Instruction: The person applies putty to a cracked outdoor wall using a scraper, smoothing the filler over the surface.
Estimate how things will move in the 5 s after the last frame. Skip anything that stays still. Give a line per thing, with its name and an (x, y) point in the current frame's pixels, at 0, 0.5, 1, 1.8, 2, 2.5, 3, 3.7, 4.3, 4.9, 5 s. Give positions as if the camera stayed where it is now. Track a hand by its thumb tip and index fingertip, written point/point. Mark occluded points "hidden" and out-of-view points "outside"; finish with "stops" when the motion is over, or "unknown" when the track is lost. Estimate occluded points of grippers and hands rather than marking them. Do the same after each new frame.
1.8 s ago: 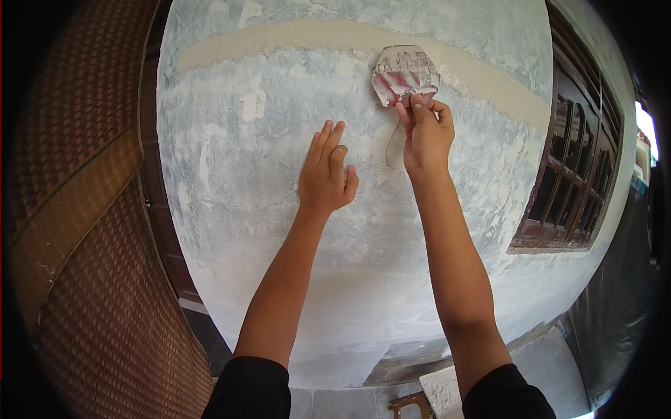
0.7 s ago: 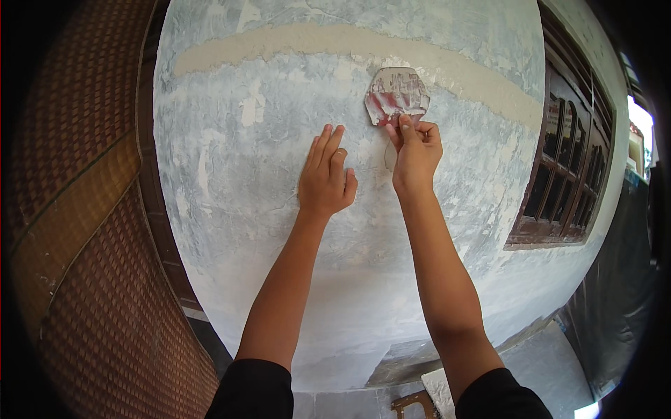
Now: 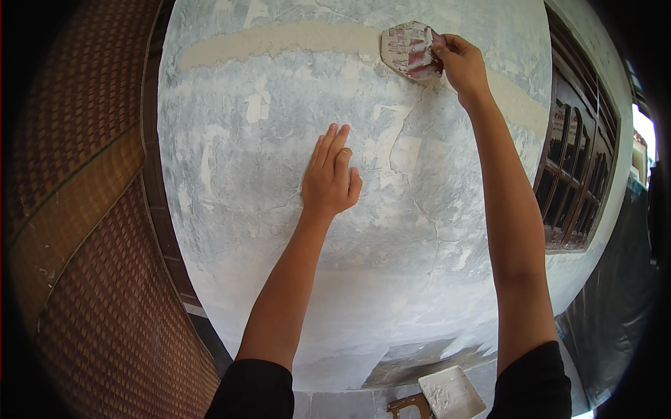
putty-covered red scraper: (411, 50) (427, 46) (462, 61) (480, 340) (481, 366) (446, 407) (433, 393) (422, 388) (427, 393) (436, 394) (437, 396)
left hand: (351, 167)/(352, 154) (351, 167)/(351, 152) (353, 167)/(353, 151) (437, 361)/(441, 358) (431, 383)/(435, 381) (415, 413)/(415, 404) (404, 418)/(402, 412) (402, 416)/(399, 410) (394, 418)/(392, 413) stops
right hand: (435, 43)/(432, 39) (446, 41)/(443, 36) (488, 59)/(483, 55) (491, 336)/(490, 336) (490, 366)/(489, 365) (453, 408)/(454, 408) (440, 391)/(439, 389) (429, 388)/(425, 386) (430, 390)/(428, 389) (443, 389)/(442, 388) (444, 394)/(444, 394)

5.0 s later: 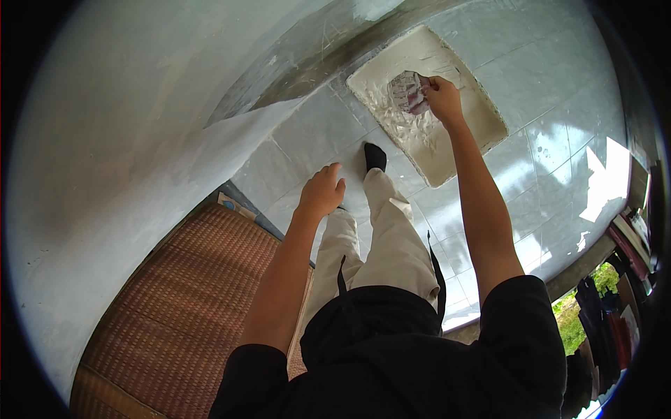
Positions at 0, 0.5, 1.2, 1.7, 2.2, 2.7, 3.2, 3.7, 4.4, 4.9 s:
putty-covered red scraper: (409, 92) (419, 80) hidden hidden hidden hidden hidden hidden hidden hidden
left hand: (342, 181)/(336, 165) (346, 153)/(345, 133) unknown
right hand: (421, 88)/(422, 84) (438, 96)/(440, 92) unknown

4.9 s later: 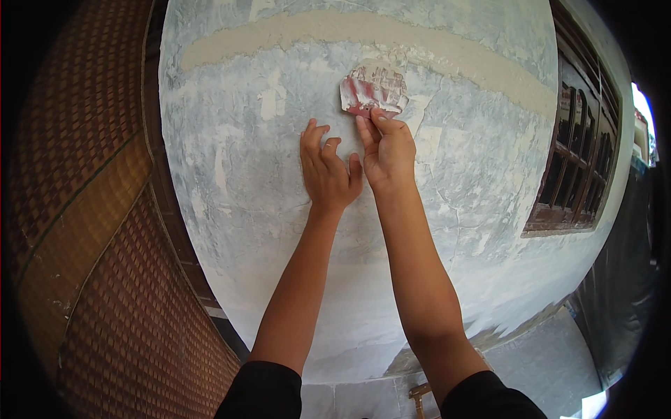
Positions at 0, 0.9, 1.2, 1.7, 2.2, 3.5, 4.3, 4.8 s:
putty-covered red scraper: (373, 90) (367, 70) (363, 77) (420, 49) (421, 48) (436, 39) (418, 40) (416, 24)
right hand: (377, 114)/(381, 117) (355, 102)/(353, 98) (354, 111)/(349, 105) (441, 62)/(434, 46) (433, 31)/(425, 26) (444, 20)/(436, 22) (426, 14)/(410, 10) (423, 8)/(408, 5)

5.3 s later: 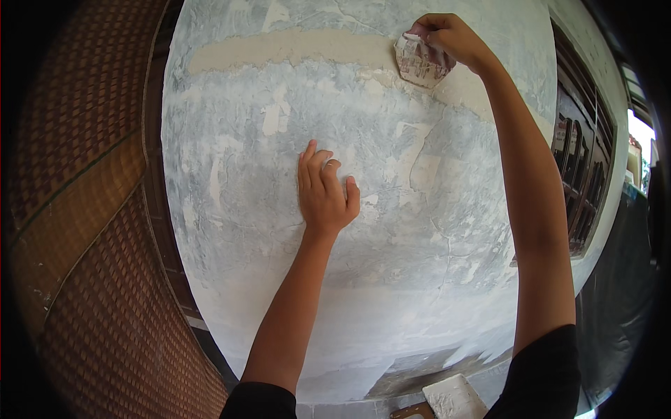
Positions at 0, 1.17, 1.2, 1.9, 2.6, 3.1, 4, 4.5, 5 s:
putty-covered red scraper: (424, 59) (433, 48) (431, 50) (429, 52) (406, 42) (400, 49) (393, 39) (402, 41) (407, 53)
right hand: (427, 32)/(414, 28) (430, 31)/(417, 27) (432, 29)/(419, 24) (438, 29)/(424, 20) (405, 20)/(398, 20) (398, 22)/(392, 26) (397, 17)/(387, 18) (399, 16)/(399, 20) (416, 32)/(397, 26)

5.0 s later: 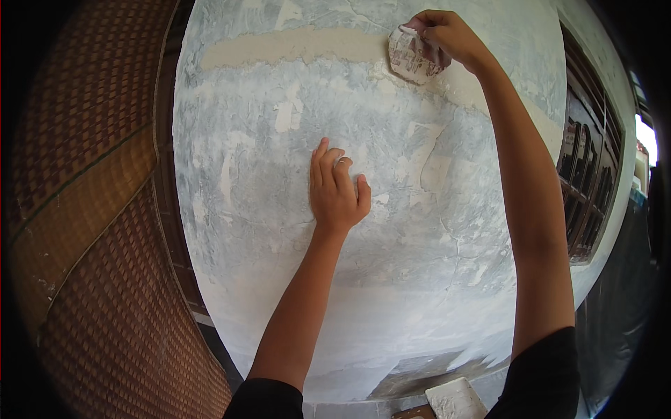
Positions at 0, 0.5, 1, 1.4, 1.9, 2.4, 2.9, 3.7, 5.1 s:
putty-covered red scraper: (418, 54) (434, 54) (430, 60) (456, 53) (511, 119) (495, 299) (487, 376) (446, 405) (436, 406)
left hand: (358, 176)/(350, 161) (360, 175)/(351, 159) (357, 175)/(348, 159) (358, 174)/(349, 160) (359, 178)/(350, 163) (446, 324)/(452, 320) (439, 389)/(445, 384) outside/(417, 410) outside/(409, 414)
right hand: (427, 33)/(408, 27) (446, 35)/(429, 28) (439, 38)/(425, 31) (468, 34)/(456, 28) (529, 108)/(522, 98) (507, 297)/(507, 291) (495, 375)/(496, 373) (453, 405)/(454, 403) (438, 399)/(437, 399)

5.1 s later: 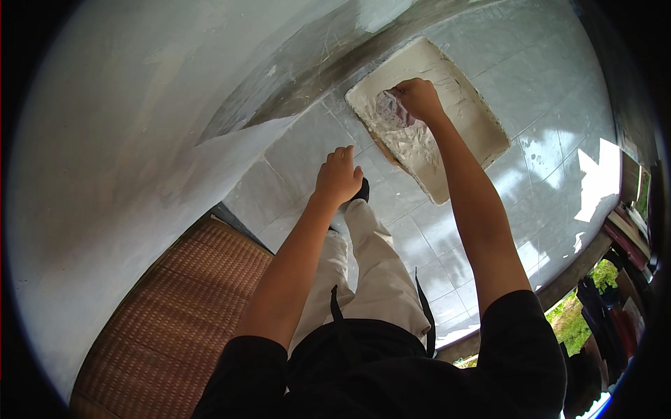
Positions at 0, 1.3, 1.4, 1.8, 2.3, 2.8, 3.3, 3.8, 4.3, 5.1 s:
left hand: (357, 169)/(349, 146) (165, 152)/(81, 60) unknown

